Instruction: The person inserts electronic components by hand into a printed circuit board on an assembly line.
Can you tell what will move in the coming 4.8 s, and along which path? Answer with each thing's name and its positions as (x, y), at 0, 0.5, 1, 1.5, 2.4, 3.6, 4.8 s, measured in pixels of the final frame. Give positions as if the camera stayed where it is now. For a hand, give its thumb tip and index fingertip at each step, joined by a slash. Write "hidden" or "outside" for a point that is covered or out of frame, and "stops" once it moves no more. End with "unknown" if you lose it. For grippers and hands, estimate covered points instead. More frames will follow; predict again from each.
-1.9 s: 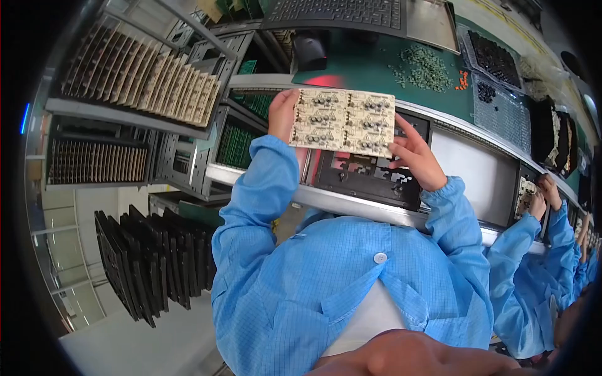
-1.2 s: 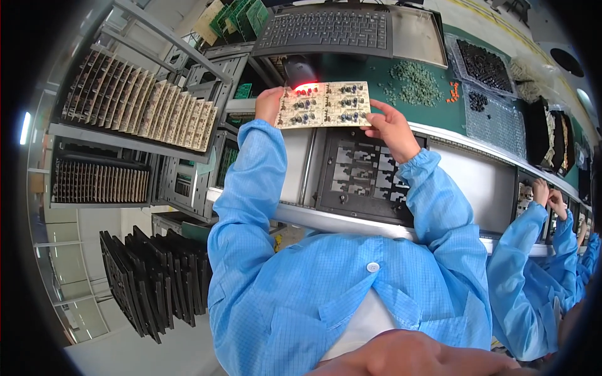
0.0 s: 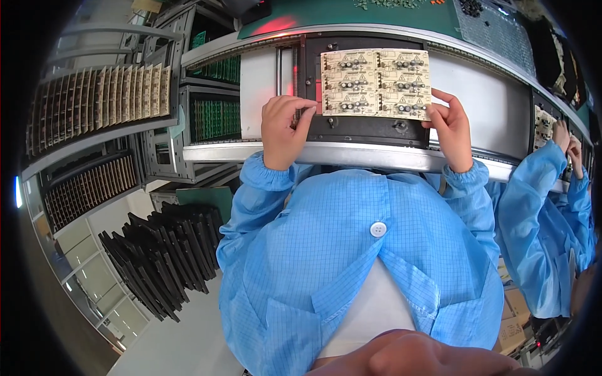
left hand: (312, 110)/(312, 105) (334, 118)/(335, 106) (314, 85)/(307, 62) (335, 50)/(336, 42) (347, 4)/(343, 1) (382, 71)/(384, 66) (375, 63)/(371, 54)
right hand: (427, 106)/(427, 91) (403, 128)/(408, 119) (421, 103)/(426, 101) (426, 80)/(424, 74) (395, 4)/(402, 3) (442, 54)/(431, 42) (401, 88)/(405, 83)

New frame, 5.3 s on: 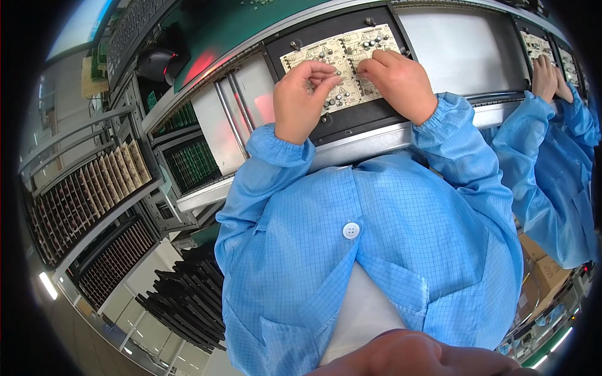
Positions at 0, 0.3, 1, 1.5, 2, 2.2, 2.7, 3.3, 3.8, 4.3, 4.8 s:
small green disc component: hidden hidden hidden hidden (261, 4) (244, 8) (273, 40) (288, 65) (311, 79) (329, 86) (335, 85)
left hand: (337, 78)/(332, 70) (347, 86)/(345, 82) (366, 97)/(370, 94) (375, 91)/(378, 84) (260, 7)/(256, 4) (244, 7)/(241, 7) (257, 41)/(264, 37) (277, 69)/(284, 61) (308, 81)/(308, 75) (325, 86)/(328, 85) (327, 87)/(332, 87)
right hand: (365, 74)/(364, 68) (367, 73)/(366, 68) (385, 47)/(379, 31) (421, 26)/(404, 14) (403, 29)/(389, 22) (385, 32)/(376, 28) (320, 68)/(324, 65) (322, 65)/(325, 62) (322, 78)/(321, 71) (353, 58)/(346, 50) (357, 61)/(350, 52)

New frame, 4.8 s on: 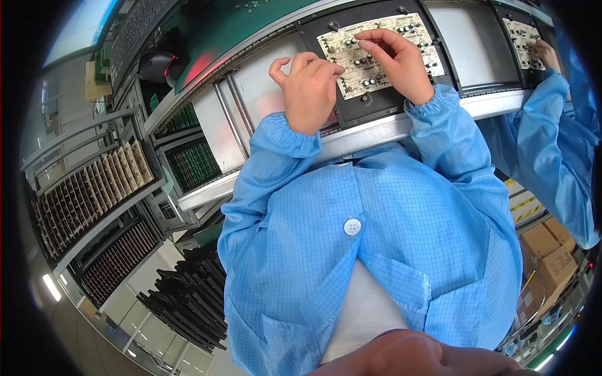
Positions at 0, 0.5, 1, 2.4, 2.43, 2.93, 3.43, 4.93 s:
black board carrier tray: hidden hidden hidden hidden hidden (171, 330) (153, 280) (219, 119)
left hand: (334, 74)/(339, 74) (339, 73)/(347, 72) (343, 71)/(351, 70) (261, 127)/(257, 144) (255, 132)/(250, 150) (171, 308)/(159, 321) (179, 273)/(170, 269) (161, 162)/(158, 160)
right hand: (364, 46)/(356, 38) (362, 50)/(360, 42) (369, 61)/(371, 54) (270, 11)/outside (273, 31)/(254, 13) (290, 128)/(283, 128) (286, 135)/(273, 128) (326, 121)/(319, 115)

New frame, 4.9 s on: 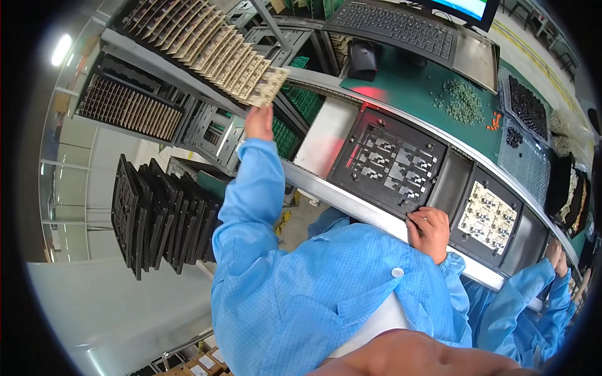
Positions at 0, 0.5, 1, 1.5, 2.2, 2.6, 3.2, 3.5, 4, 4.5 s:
cream printed circuit board: (267, 86) (378, 146) (380, 113) (374, 100) (372, 95) (370, 93) (400, 143) (409, 172) stops
left hand: (264, 104)/(262, 99) (319, 125)/(330, 122) (344, 77)/(340, 69) (342, 67)/(335, 60) (340, 63)/(335, 58) (338, 64)/(334, 59) (331, 100)/(331, 91) (346, 148)/(348, 140) (363, 180)/(370, 166) (370, 180)/(380, 168)
right hand: (412, 223)/(413, 217) (434, 179)/(437, 156) (416, 143)/(422, 130) (407, 125)/(413, 115) (405, 119)/(411, 109) (403, 116)/(408, 107) (429, 180)/(439, 164) (433, 210)/(443, 197) (429, 207)/(438, 197) (413, 207)/(419, 207)

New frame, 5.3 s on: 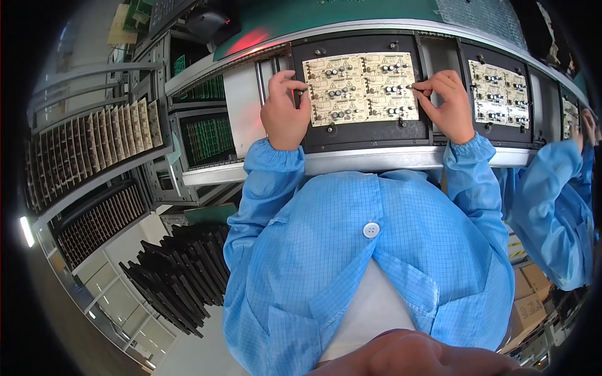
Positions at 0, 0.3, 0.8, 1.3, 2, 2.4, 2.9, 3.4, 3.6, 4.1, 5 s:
small green disc component: hidden hidden hidden hidden hidden outside (383, 41) (386, 56) (380, 59) (374, 73) (369, 96)
left hand: (305, 95)/(291, 71) (315, 67)/(316, 48) (318, 53)/(320, 43) (354, 4)/outside outside (319, 1)/outside (351, 78)/(353, 73) (354, 80)/(359, 77) (355, 80)/(359, 78) (355, 79)/(360, 77) (354, 79)/(358, 63)
right hand: (421, 92)/(419, 87) (415, 60)/(406, 44) (409, 63)/(400, 50) (371, 4)/outside outside outside (391, 39)/(379, 40) (392, 56)/(383, 51) (387, 60)/(382, 56) (377, 76)/(381, 73) (377, 97)/(378, 91)

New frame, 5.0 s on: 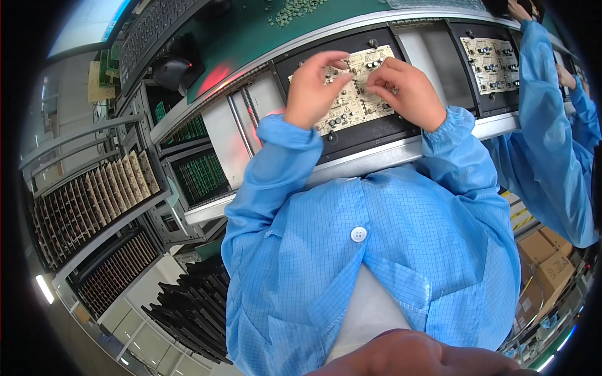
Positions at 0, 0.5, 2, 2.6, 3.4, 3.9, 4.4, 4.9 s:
small green disc component: hidden (300, 66) (307, 90) (291, 85) (315, 111) (335, 116) (351, 119) (364, 118)
left hand: (344, 75)/(344, 57) (291, 68)/(300, 59) (304, 92)/(305, 87) (288, 88)/(289, 70) (314, 113)/(312, 84) (333, 121)/(332, 99) (345, 122)/(344, 115) (358, 120)/(356, 112)
right hand: (372, 89)/(372, 82) (371, 92)/(372, 89) (386, 80)/(378, 72) (387, 110)/(388, 104) (379, 111)/(380, 104) (346, 120)/(345, 113) (357, 124)/(357, 116) (367, 124)/(365, 114)

